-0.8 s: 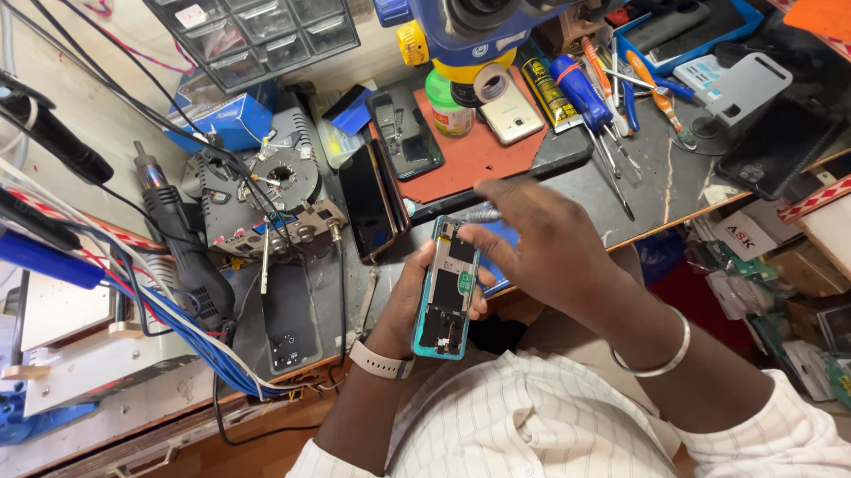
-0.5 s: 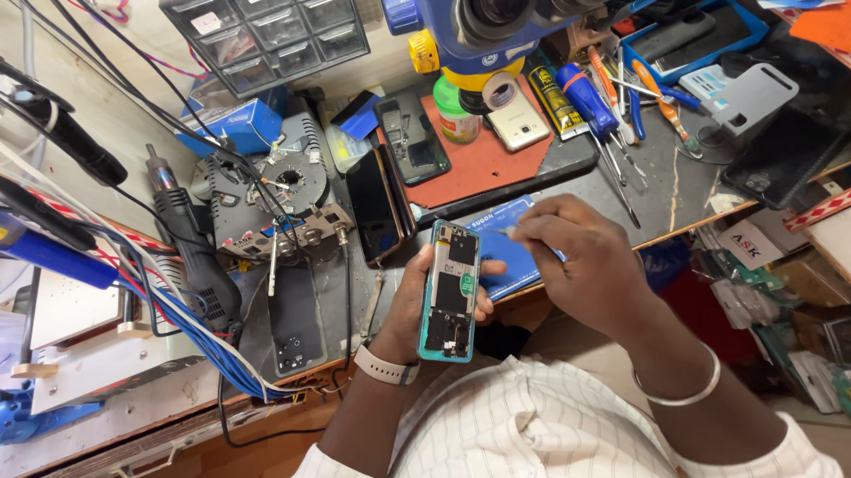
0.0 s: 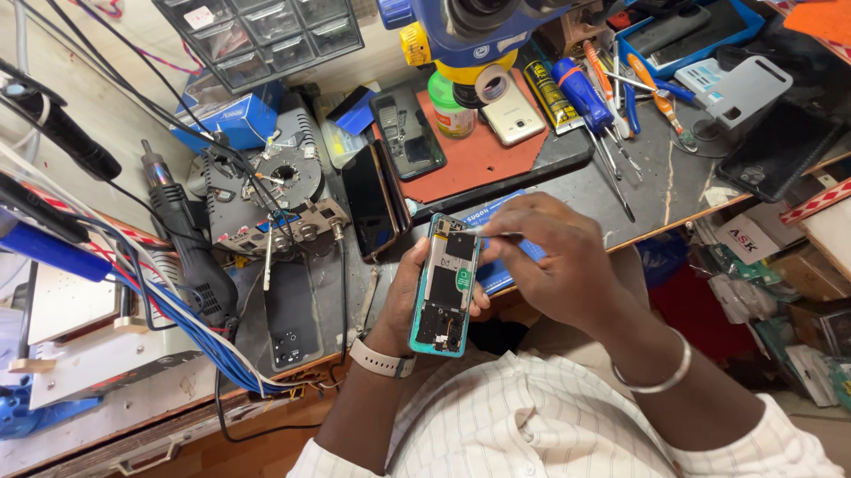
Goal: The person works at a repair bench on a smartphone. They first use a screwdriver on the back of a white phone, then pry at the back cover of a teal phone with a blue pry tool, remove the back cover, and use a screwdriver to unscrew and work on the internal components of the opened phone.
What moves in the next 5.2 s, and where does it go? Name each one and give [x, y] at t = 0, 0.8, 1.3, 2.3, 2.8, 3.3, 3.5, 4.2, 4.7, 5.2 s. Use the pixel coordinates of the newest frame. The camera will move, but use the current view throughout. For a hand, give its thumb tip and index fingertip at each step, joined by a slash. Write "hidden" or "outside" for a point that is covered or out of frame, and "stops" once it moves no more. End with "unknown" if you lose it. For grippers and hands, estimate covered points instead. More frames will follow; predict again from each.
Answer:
opened teal phone: [445, 285] [447, 287] [449, 287] [449, 289] [447, 289] [429, 250] [410, 233] [411, 249] stops
silver precision screwdriver: [499, 232] [487, 228] [483, 227] [479, 235] [518, 252] [558, 237] [533, 254] [515, 273] [511, 269] [496, 258]
left hand: [421, 236]/[481, 243] [427, 238]/[484, 256] [428, 238]/[485, 260] [427, 239]/[479, 252] [419, 236]/[481, 244] [380, 209]/[446, 198] [355, 222]/[413, 195] [377, 255]/[415, 200] [371, 251]/[414, 202] [373, 249]/[425, 211]
right hand: [498, 245]/[494, 229] [471, 239]/[473, 221] [485, 242]/[467, 209] [480, 244]/[478, 224] [523, 257]/[514, 247] [557, 241]/[569, 228] [534, 261]/[546, 246] [504, 273]/[514, 266] [502, 272]/[508, 264] [488, 262]/[496, 237]

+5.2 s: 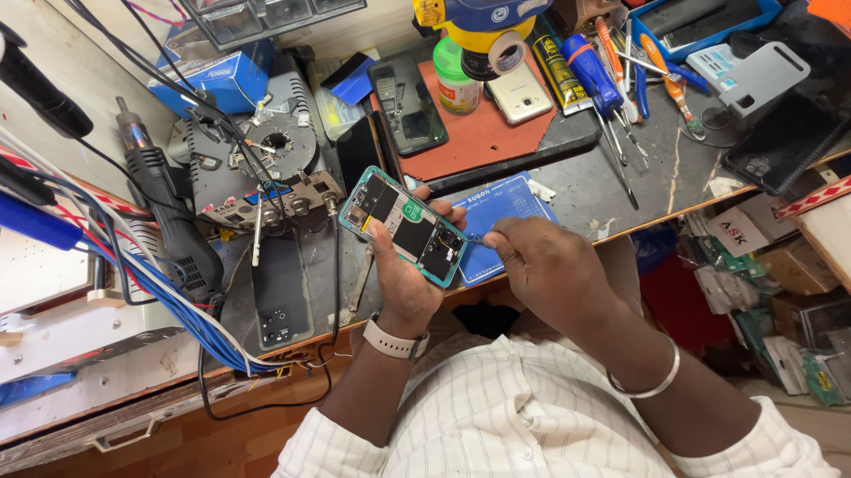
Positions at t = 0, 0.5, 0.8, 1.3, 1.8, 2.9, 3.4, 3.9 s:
silver precision screwdriver: [495, 242] [507, 230] [509, 232] [523, 239] [522, 242] [502, 237] [507, 232] [512, 233]
left hand: [368, 227]/[422, 189] [367, 231]/[417, 181] [367, 233]/[416, 183] [373, 224]/[436, 185] stops
right hand: [485, 245]/[496, 220] [494, 239]/[496, 209] [490, 238]/[495, 219] [520, 241]/[513, 232] [517, 247]/[517, 239] [503, 253]/[494, 247] [496, 241]/[501, 213] [496, 238]/[498, 219]

